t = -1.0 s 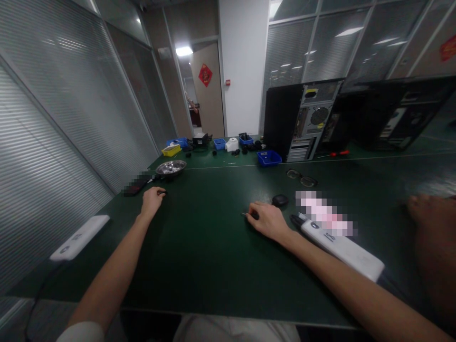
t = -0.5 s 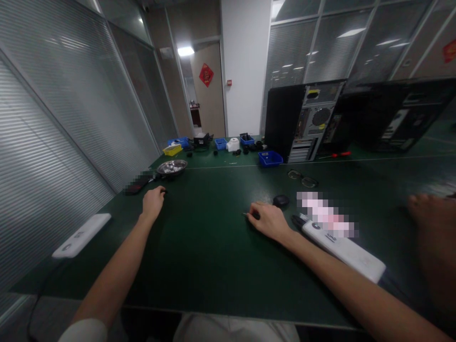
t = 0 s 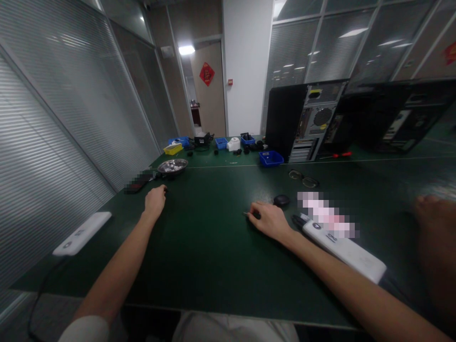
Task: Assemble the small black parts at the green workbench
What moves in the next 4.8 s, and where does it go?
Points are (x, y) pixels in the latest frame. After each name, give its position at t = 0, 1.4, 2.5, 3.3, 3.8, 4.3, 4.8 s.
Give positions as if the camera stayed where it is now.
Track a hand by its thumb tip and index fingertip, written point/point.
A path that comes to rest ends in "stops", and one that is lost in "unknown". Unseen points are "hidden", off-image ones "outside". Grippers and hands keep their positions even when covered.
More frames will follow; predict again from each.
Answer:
small black screwdriver: (254, 215) (254, 214) (254, 215) (250, 223) (248, 224) (252, 220) (256, 217)
small black part: (165, 191) (163, 192) (170, 192) (235, 223) (235, 224) (235, 221) (234, 220)
left hand: (165, 192)/(167, 190) (162, 191)/(163, 191) (173, 191)/(172, 192) (233, 224)/(235, 219) (234, 226)/(239, 223) (232, 223)/(243, 216) (230, 224)/(239, 217)
right hand: (249, 214)/(253, 216) (250, 214)/(253, 216) (249, 214)/(253, 216) (244, 222)/(246, 224) (242, 224)/(244, 225) (247, 220)/(249, 221) (251, 216)/(254, 219)

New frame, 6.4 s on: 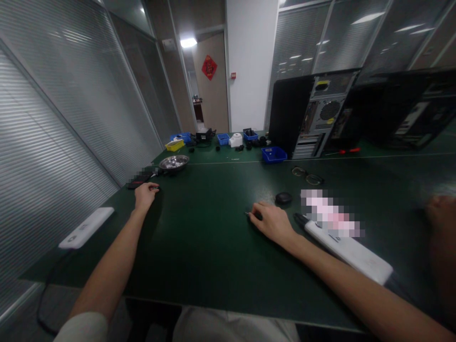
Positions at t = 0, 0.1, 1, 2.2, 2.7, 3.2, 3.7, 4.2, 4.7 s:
small black part: (156, 189) (156, 189) (157, 189) (157, 189) (197, 187) (237, 219) stops
left hand: (158, 190)/(158, 186) (158, 190)/(158, 186) (157, 190)/(158, 187) (156, 189)/(157, 189) (195, 191)/(195, 191) (232, 221)/(235, 218) (232, 222)/(238, 219) (232, 222)/(241, 218) (231, 222)/(244, 213)
right hand: (251, 214)/(254, 216) (251, 214)/(254, 216) (251, 214)/(254, 216) (252, 214)/(255, 217) (251, 213)/(253, 216) (245, 219)/(248, 222) (245, 220)/(247, 222) (243, 220)/(245, 222) (248, 217)/(251, 220)

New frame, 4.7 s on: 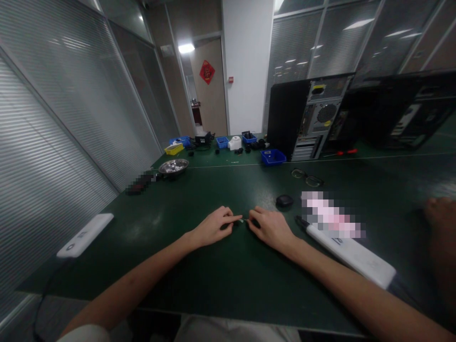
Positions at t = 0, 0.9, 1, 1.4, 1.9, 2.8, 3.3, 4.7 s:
small black part: (238, 222) (182, 191) (170, 190) (170, 191) (169, 192) (169, 193) (238, 220) (239, 226)
left hand: (233, 227)/(245, 217) (182, 194)/(186, 190) (170, 192)/(174, 189) (169, 193)/(172, 190) (168, 193)/(172, 192) (170, 192)/(172, 192) (236, 222)/(238, 222) (236, 229)/(244, 227)

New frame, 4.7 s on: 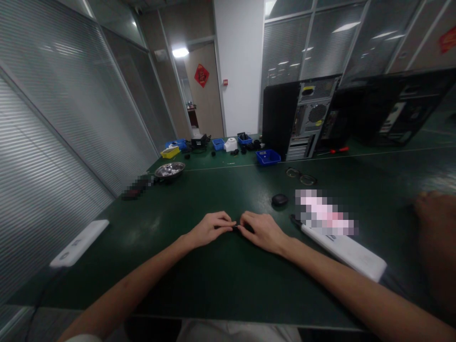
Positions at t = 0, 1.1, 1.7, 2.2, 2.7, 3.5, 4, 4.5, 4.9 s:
small black screwdriver: (247, 227) (246, 227) (251, 222) (253, 220) stops
small black part: (235, 227) (236, 227) (237, 223) (238, 230) (238, 230) (209, 204) (187, 198) (178, 195) (178, 197)
left hand: (232, 230)/(240, 228) (232, 231)/(241, 230) (232, 229)/(245, 218) (234, 233)/(244, 226) (235, 235)/(246, 228) (206, 207)/(213, 203) (185, 198)/(190, 196) (173, 196)/(177, 193) (176, 198)/(180, 192)
right hand: (241, 228)/(242, 228) (240, 228)/(241, 228) (244, 222)/(247, 223) (248, 219)/(252, 220) stops

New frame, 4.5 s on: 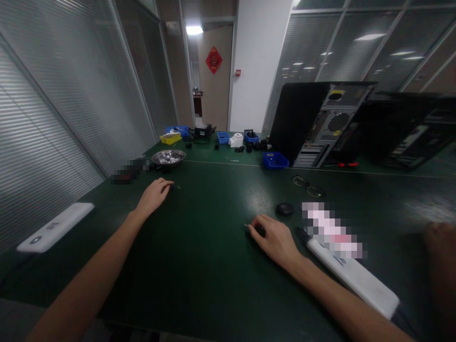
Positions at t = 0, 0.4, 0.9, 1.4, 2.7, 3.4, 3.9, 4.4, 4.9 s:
small black part: (175, 187) (175, 189) (165, 184) (150, 184) (143, 189) (149, 186) (146, 185) stops
left hand: (170, 188)/(174, 184) (173, 190)/(178, 184) (164, 187)/(167, 182) (151, 186)/(153, 182) (140, 189)/(144, 186) (149, 187)/(151, 183) (146, 185)/(148, 183) (144, 186)/(147, 184) (144, 187)/(145, 185)

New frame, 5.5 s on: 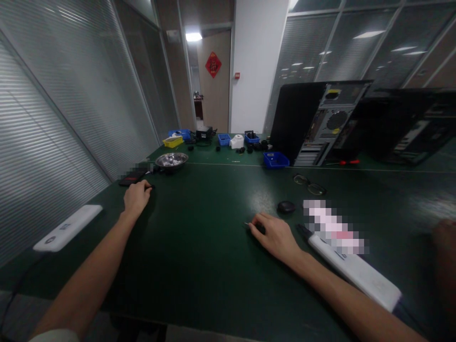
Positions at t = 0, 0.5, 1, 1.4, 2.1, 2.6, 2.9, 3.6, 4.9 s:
small black part: (152, 187) (237, 231) (237, 232) (236, 232) (236, 229) (234, 230) (229, 219) (158, 185) (159, 184)
left hand: (153, 188)/(151, 188) (234, 233)/(234, 233) (234, 234)/(239, 230) (233, 233)/(240, 231) (233, 233)/(243, 225) (232, 231)/(240, 229) (225, 219)/(232, 216) (158, 185)/(161, 183) (157, 188)/(161, 185)
right hand: (252, 225)/(254, 228) (247, 229)/(249, 233) (248, 232)/(250, 235) (245, 232)/(248, 235) (244, 228)/(246, 230) (254, 226)/(258, 229) stops

